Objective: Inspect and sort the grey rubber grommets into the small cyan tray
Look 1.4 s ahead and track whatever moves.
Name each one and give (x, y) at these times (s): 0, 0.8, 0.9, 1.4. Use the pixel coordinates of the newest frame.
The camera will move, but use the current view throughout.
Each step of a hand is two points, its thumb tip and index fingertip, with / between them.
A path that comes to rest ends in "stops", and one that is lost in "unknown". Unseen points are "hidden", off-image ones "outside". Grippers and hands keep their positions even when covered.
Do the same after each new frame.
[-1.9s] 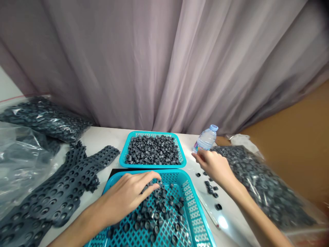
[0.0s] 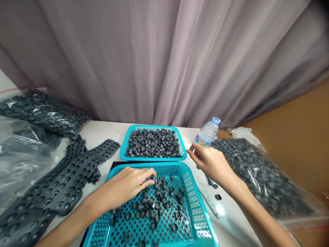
handful of grey rubber grommets: (149, 179) (143, 172) (140, 167) (133, 166)
left hand: (154, 181)/(154, 181) (157, 169)/(150, 177) (155, 162)/(149, 171) (139, 148)/(142, 158)
right hand: (189, 150)/(193, 155) (183, 153)/(185, 159) (173, 160)/(173, 165) (135, 165)/(128, 150)

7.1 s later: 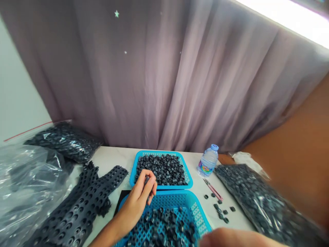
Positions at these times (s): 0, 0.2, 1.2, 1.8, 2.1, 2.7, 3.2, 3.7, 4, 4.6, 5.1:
handful of grey rubber grommets: (148, 182) (145, 182) (143, 179) (140, 193) (141, 194) (138, 191) (138, 192) (137, 192) (138, 191) (139, 198) (140, 197)
grey rubber grommet: hidden hidden (154, 169) (154, 176) (154, 178) (158, 174) (158, 171) hidden hidden hidden hidden
grey rubber grommet: hidden hidden hidden hidden hidden (148, 171) (149, 172) (148, 171) (148, 172) (152, 177) (149, 180)
left hand: (154, 175)/(154, 184) (155, 175)/(154, 184) (149, 174)/(153, 170) (151, 172)/(154, 178) (151, 172)/(152, 182) (148, 169)/(149, 176) (148, 169)/(150, 176) (148, 170)/(150, 175) (148, 169)/(150, 175) (150, 174)/(149, 179) (145, 175)/(148, 178)

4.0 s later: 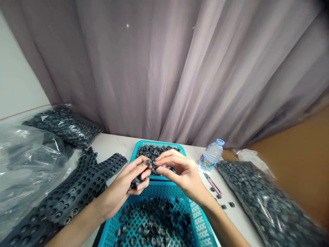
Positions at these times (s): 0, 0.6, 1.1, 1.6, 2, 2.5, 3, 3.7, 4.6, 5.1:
handful of grey rubber grommets: (136, 182) (137, 189) (138, 188) (138, 184) (138, 185) (139, 185) (138, 182) (140, 185) (134, 178) (137, 180)
grey rubber grommet: (149, 163) (153, 169) (149, 172) (149, 171) (149, 172) (150, 172) hidden hidden hidden hidden
grey rubber grommet: hidden (148, 165) (148, 164) (147, 161) (146, 161) (147, 163) (147, 163) (155, 167) (160, 181) (159, 179)
left hand: (148, 160)/(151, 166) (151, 166)/(150, 171) (145, 166)/(148, 170) (146, 162)/(149, 166) (147, 162)/(150, 164) (147, 164)/(150, 163) (149, 162)/(148, 167) (154, 162)/(151, 175) (143, 156)/(144, 167) (148, 162)/(148, 171)
right hand: (158, 171)/(157, 165) (155, 173)/(153, 166) (154, 177)/(146, 170) (151, 175)/(150, 165) (150, 176)/(151, 161) (150, 178)/(150, 164) (155, 187)/(154, 188) (156, 173)/(153, 165) (164, 188)/(163, 187) (165, 182)/(158, 182)

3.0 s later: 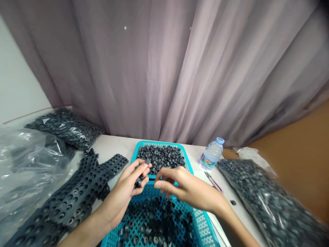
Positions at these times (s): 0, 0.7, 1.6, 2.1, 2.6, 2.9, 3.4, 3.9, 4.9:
handful of grey rubber grommets: (139, 181) (141, 184) (135, 177) (138, 180) (140, 179) (144, 183) stops
grey rubber grommet: (148, 163) (155, 167) (160, 181) (159, 178) hidden hidden hidden hidden hidden
left hand: (149, 161)/(148, 167) (154, 162)/(152, 175) (144, 156)/(145, 167) (148, 161)/(148, 170) (149, 160)/(153, 170) (151, 162)/(157, 174) (153, 162)/(157, 176) (154, 162)/(153, 174) (156, 163)/(157, 166)
right hand: (156, 186)/(155, 187) (157, 172)/(154, 165) (164, 187)/(164, 186) (166, 181)/(159, 181) (158, 186)/(151, 180) (158, 171)/(151, 165) (160, 167)/(159, 169) (161, 168)/(159, 163) (159, 170)/(159, 157)

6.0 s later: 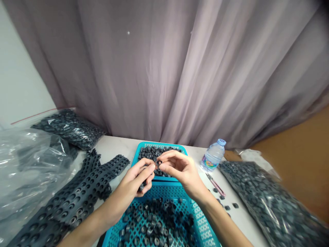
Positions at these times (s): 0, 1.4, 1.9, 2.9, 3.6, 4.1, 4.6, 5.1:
handful of grey rubber grommets: (142, 184) (142, 187) (142, 188) (143, 188) (144, 188) (143, 182) (140, 180) (137, 180)
pink-handled snips: (216, 185) (216, 185) (216, 185) (216, 185) (215, 184) (181, 157) (172, 162) (168, 166)
grey rubber grommet: (159, 163) (156, 166) (158, 168) (160, 174) (162, 179) (159, 173) stops
left hand: (156, 163)/(155, 170) (155, 163)/(154, 172) (156, 164)/(155, 171) (157, 167)/(154, 177) (157, 171)/(154, 185) (155, 168)/(152, 180) (154, 166)/(153, 177) (152, 167)/(151, 178)
right hand: (161, 166)/(161, 160) (158, 172)/(158, 165) (158, 173)/(159, 165) (218, 175)/(225, 174) (211, 181)/(212, 179) (191, 157)/(193, 165) (174, 161)/(163, 163) (176, 164)/(166, 168)

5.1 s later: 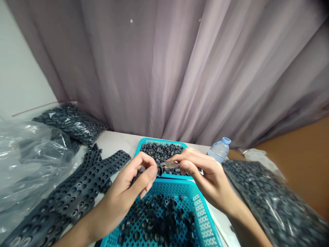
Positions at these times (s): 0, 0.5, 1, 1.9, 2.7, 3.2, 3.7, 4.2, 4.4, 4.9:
left hand: (155, 164)/(153, 176) (158, 166)/(155, 179) (158, 166)/(155, 179) (157, 167)/(156, 179) stops
right hand: (180, 162)/(169, 166) (178, 165)/(167, 166) (179, 164)/(169, 166) (180, 166)/(169, 168) stops

